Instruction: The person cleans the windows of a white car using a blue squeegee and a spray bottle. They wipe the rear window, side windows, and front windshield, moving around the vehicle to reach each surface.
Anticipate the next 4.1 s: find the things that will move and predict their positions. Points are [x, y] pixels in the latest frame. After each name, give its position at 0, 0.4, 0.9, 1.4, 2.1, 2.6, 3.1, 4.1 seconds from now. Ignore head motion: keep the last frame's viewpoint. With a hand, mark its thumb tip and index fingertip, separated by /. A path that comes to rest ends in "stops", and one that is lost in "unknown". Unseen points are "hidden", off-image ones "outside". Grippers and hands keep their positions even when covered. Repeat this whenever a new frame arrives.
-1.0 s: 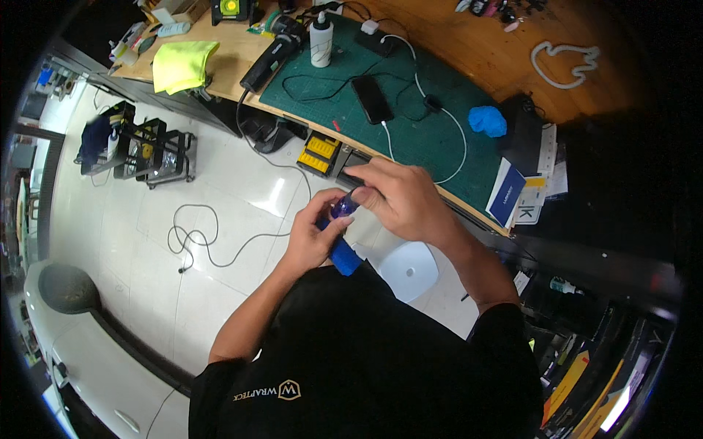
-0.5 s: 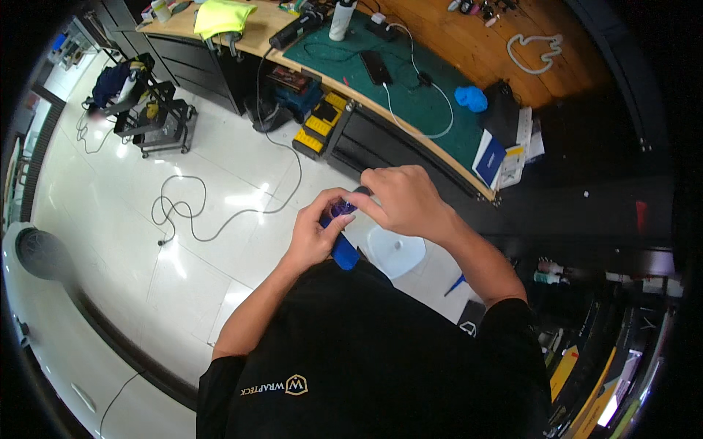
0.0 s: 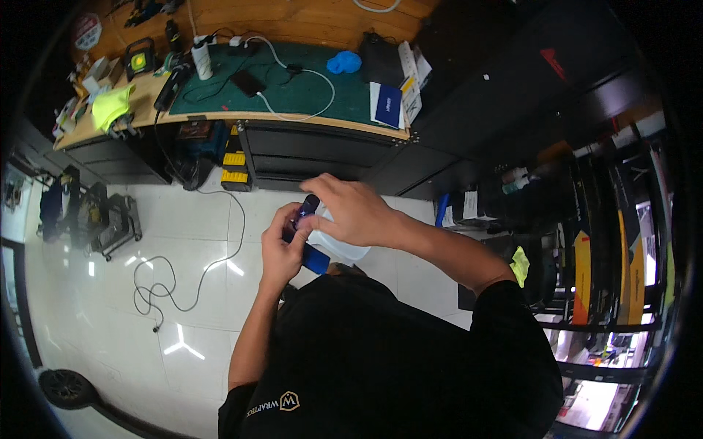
small purple bottle with black cap: [305, 211] [384, 197] [448, 181] [456, 203] [506, 159] [535, 113] [548, 119] hidden
blue applicator block: [313, 259] [376, 225] [442, 209] [457, 235] [502, 182] [525, 131] [543, 122] hidden
black metal cabinet door: [599, 104] [599, 104] [599, 104] [570, 144] [591, 169] [595, 160] [599, 159] [574, 141]
left hand: [311, 226]/[304, 207] [385, 203]/[384, 187] [444, 188]/[443, 176] [462, 208]/[454, 199] [508, 165]/[505, 158] [535, 119]/[530, 108] [544, 113]/[542, 111] [457, 243]/[452, 251]
right hand: [312, 220]/[315, 198] [396, 190]/[397, 189] [454, 177]/[456, 173] [507, 121]/[515, 120] [558, 198]/[565, 200] [551, 206]/[559, 202] [552, 203]/[559, 200] [503, 133]/[506, 126]

